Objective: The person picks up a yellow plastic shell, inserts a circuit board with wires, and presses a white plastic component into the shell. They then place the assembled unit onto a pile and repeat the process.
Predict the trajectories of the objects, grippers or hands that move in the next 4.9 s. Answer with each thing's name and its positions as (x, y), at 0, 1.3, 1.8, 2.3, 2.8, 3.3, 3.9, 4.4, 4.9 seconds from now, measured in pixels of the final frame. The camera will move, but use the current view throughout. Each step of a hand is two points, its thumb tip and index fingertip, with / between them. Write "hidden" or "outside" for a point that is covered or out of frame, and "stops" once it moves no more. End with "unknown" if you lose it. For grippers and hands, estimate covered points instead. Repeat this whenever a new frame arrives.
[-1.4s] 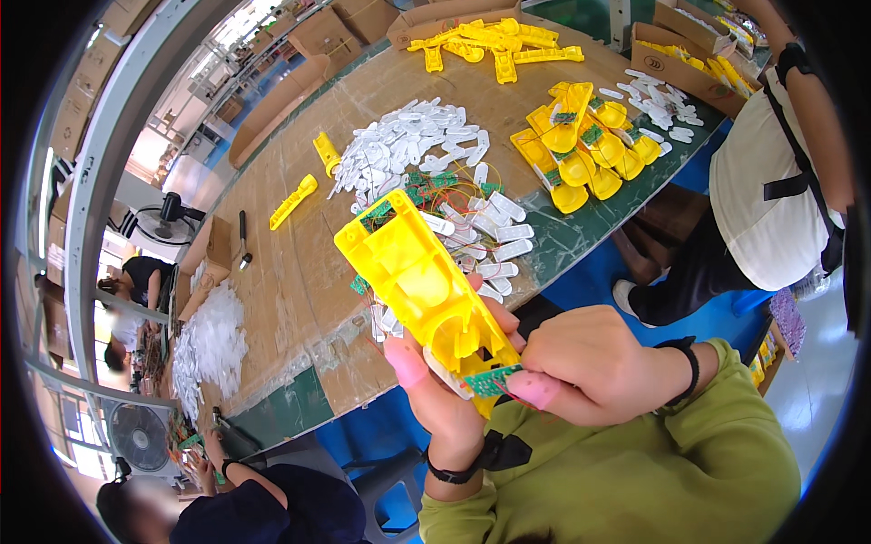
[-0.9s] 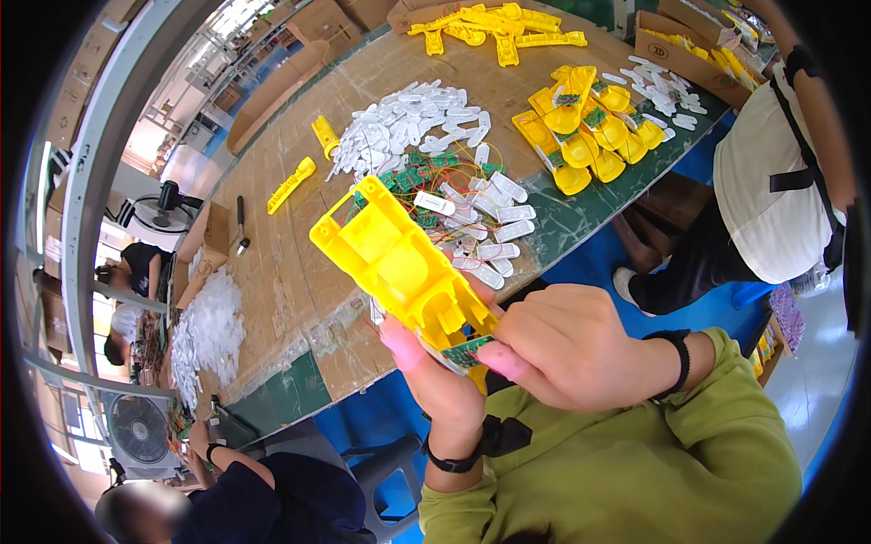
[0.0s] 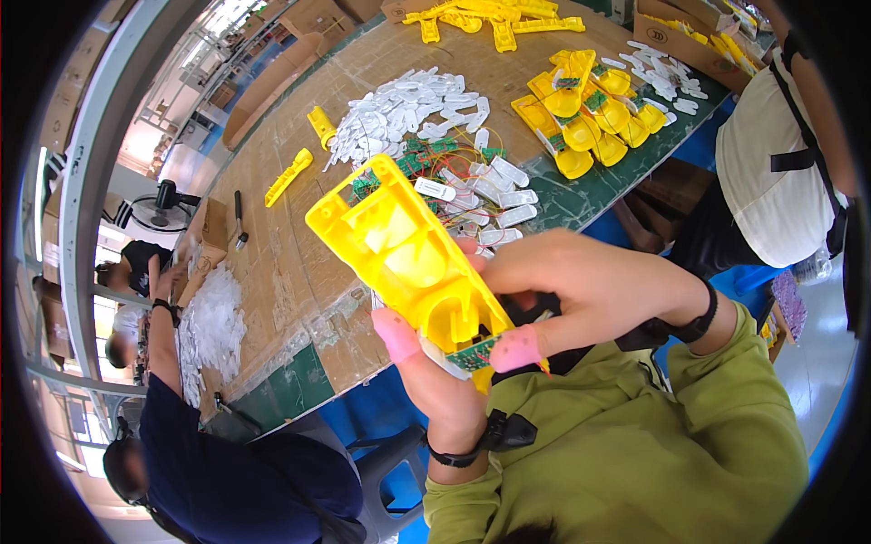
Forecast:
yellow plastic shell: (415, 265) (529, 230) (548, 248) (487, 258) (478, 284) (480, 268) (471, 275) (401, 256) (487, 273)
green circuit board with wires: (475, 355) (519, 305) (527, 337) (520, 362) (531, 377) (535, 346) (543, 356) (475, 318) (516, 325)
flat white plastic piece: (444, 360) (492, 289) (498, 309) (468, 349) (476, 378) (492, 344) (506, 365) (434, 330) (493, 333)
left hand: (359, 320)/(426, 245) (508, 332)/(486, 319) (513, 360)/(490, 334) (514, 362)/(491, 307) (526, 377)/(507, 326) (527, 365)/(503, 300) (518, 380)/(497, 308) (486, 338)/(431, 290) (532, 338)/(490, 312)
right hand: (498, 353)/(498, 316) (542, 310)/(497, 259) (547, 347)/(508, 274) (537, 385)/(492, 289) (559, 380)/(506, 302) (562, 345)/(518, 273) (562, 356)/(518, 278) (567, 373)/(517, 315) (621, 292)/(579, 318)

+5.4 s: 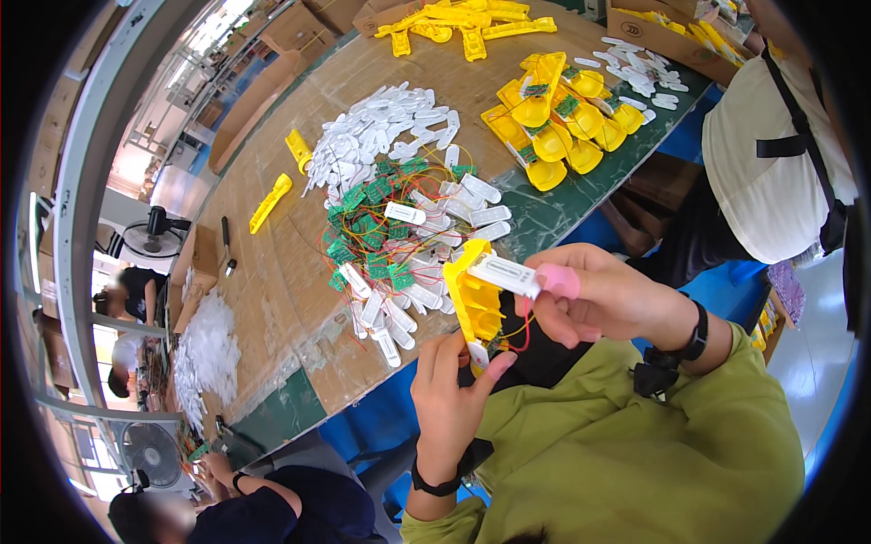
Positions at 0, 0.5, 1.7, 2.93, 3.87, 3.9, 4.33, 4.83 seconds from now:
yellow plastic shell: (474, 296) (518, 320) (546, 305) (567, 275) (615, 82) (614, 83) (594, 89) (608, 107)
green circuit board with wires: (497, 345) hidden hidden (583, 310) (624, 88) (623, 87) (606, 107) (611, 105)
white wired battery holder: (505, 276) (516, 266) (544, 251) hidden hidden hidden hidden hidden
flat white plastic piece: (478, 355) (508, 361) (533, 337) (552, 314) hidden hidden hidden hidden
left hand: (509, 356)/(470, 335) (531, 367)/(502, 348) (552, 351)/(535, 330) (555, 348)/(543, 319) (283, 219)/(266, 198) (284, 217)/(267, 196) (283, 219)/(268, 198) (272, 212)/(267, 206)
right hand: (545, 270)/(530, 313) (547, 277)/(550, 297) (555, 242)/(535, 266) (555, 227)/(548, 255) (588, 43)/(593, 45) (587, 44)/(592, 44) (589, 63)/(590, 59) (584, 140)/(574, 142)

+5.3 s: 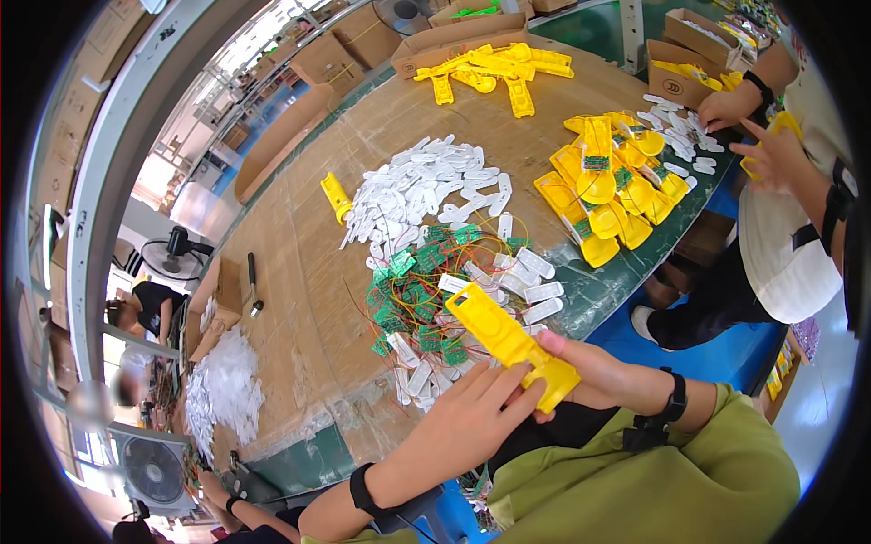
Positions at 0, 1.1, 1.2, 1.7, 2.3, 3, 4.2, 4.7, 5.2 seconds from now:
yellow plastic shell: (509, 343) (549, 286) (547, 286) (553, 278) (541, 263) (556, 270) (309, 492) (353, 471) (356, 455)
flat white plastic piece: hidden hidden hidden (370, 223) (506, 307) (521, 313) hidden hidden hidden
left hand: (513, 416)/(538, 390) (398, 252)/(399, 238) (395, 253)/(397, 240) (379, 232)/(375, 222) (504, 325)/(493, 305) (520, 343)/(501, 324) (289, 511)/(280, 477) (361, 484)/(368, 443) (367, 466)/(377, 434)
right hand: (548, 325)/(507, 365) (588, 283)/(544, 300) (587, 283)/(543, 301) (591, 277)/(546, 294) (572, 319)/(544, 276) unknown

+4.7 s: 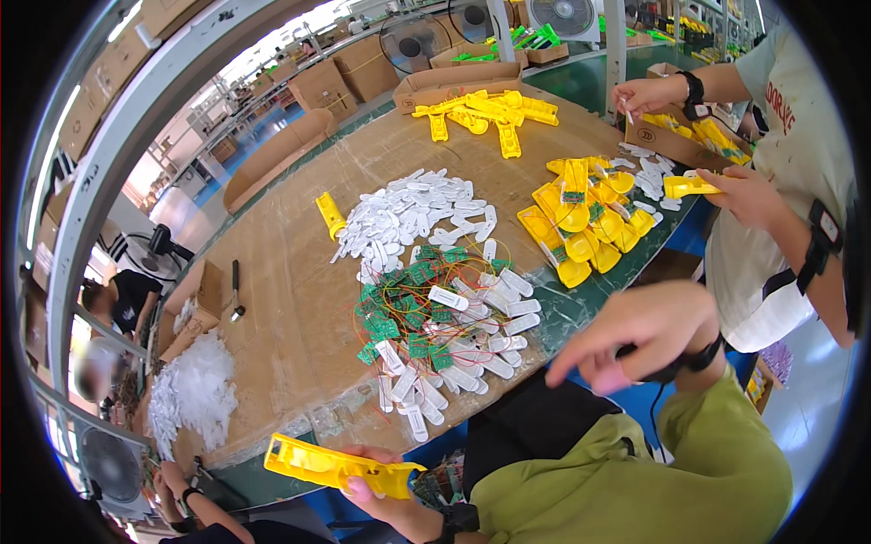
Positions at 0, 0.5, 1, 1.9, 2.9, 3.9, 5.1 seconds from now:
yellow plastic shell: (340, 468) (345, 454) (343, 443) (365, 436) (400, 239) (238, 217) (408, 276)
flat white plastic piece: hidden hidden hidden hidden (418, 274) (247, 255) (431, 358)
green circuit board with wires: hidden hidden (432, 236) (436, 147) (430, 187) (440, 236) (532, 310)
left hand: (348, 483)/(353, 445) (354, 464)/(361, 438) (353, 448)/(362, 429) (380, 441)/(381, 422) (443, 260)/(424, 252) (304, 201)/(279, 191) (517, 335)/(482, 292)
right hand: (596, 390)/(558, 381) (459, 222)/(458, 211) (435, 232)/(432, 225) (441, 148)/(442, 141) (435, 189)/(434, 185) (446, 232)/(444, 223) (557, 311)/(563, 291)

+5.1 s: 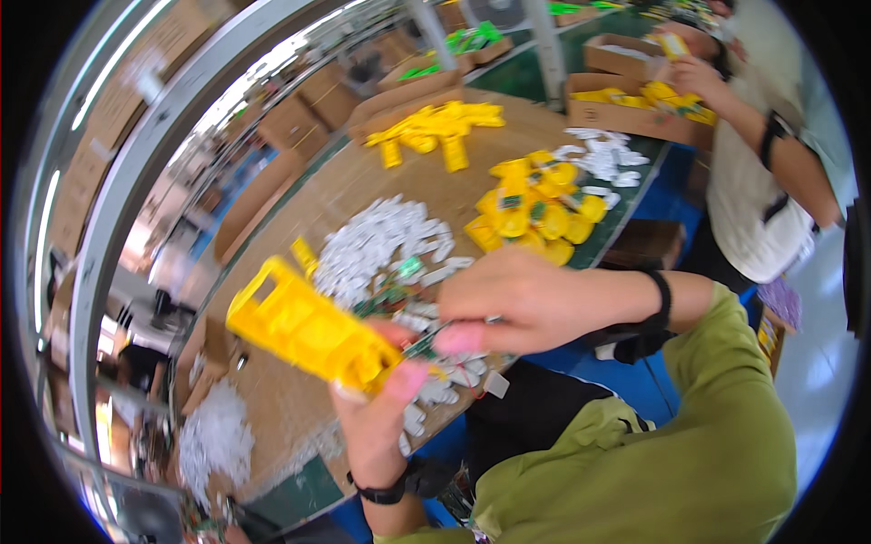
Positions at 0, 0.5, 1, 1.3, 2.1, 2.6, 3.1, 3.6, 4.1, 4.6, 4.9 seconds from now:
yellow plastic shell: (320, 333) (382, 347) (404, 339) (395, 401) (418, 368) (439, 340) (437, 345) (466, 322) (458, 341) (426, 357) (433, 359)
flat white plastic piece: (348, 393) (391, 394) (422, 389) (410, 450) hidden hidden hidden hidden hidden hidden hidden
green circuit board with wires: (425, 345) (467, 371) (499, 349) (493, 363) (510, 393) (539, 332) (524, 322) (529, 336) (496, 374) (450, 389) (457, 389)
left hand: (416, 368)/(389, 332) (442, 388)/(426, 350) (476, 368)/(447, 338) (486, 378)/(449, 360) (473, 405)/(473, 380) (496, 347)/(475, 329) (494, 329)/(470, 313) (424, 332)/(474, 303) (420, 344)/(475, 322) (393, 365)/(432, 332) (400, 365)/(440, 333)
right hand: (447, 344)/(456, 323) (495, 381)/(516, 369) (519, 348)/(540, 351) (517, 366)/(543, 371) (529, 398)/(555, 391) (558, 335)/(562, 340) (540, 315)/(546, 334) (549, 319)/(547, 346) (518, 369)/(525, 384) (467, 388)/(485, 393) (473, 389)/(485, 395)

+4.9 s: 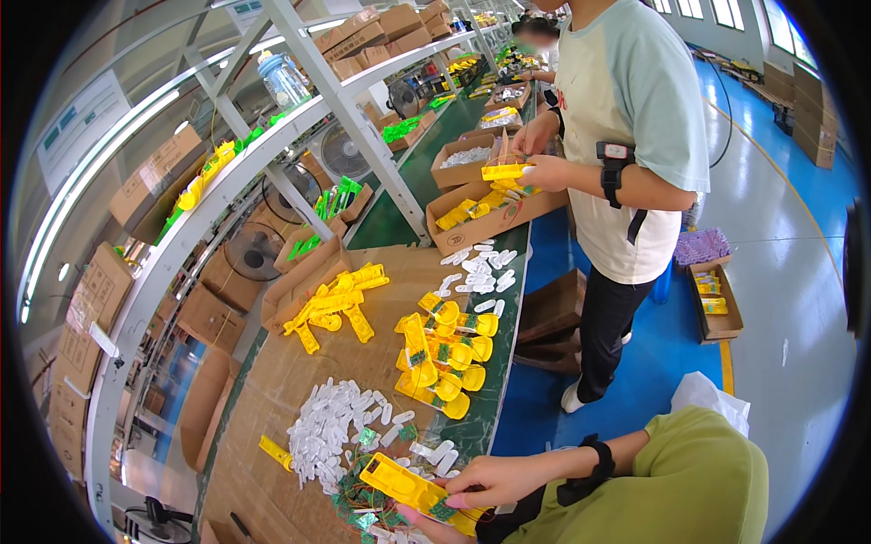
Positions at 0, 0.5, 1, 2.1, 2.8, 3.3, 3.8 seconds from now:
yellow plastic shell: (418, 495) (425, 485) (428, 487) (431, 452) (416, 469) stops
green circuit board with wires: (444, 509) (449, 500) (462, 503) (473, 481) (481, 493) (466, 493) (464, 494)
left hand: (396, 510)/(413, 475) (404, 501)/(417, 470) (404, 503)/(428, 470) (405, 472)/(458, 444) (405, 507)/(460, 466) (401, 494)/(452, 457) (400, 487)/(455, 441)
right hand: (454, 504)/(468, 503) (462, 497)/(470, 497) (475, 499)/(481, 500) (487, 476)/(501, 474) (494, 487)/(515, 478) (481, 495)/(499, 484) (476, 492)/(500, 479)

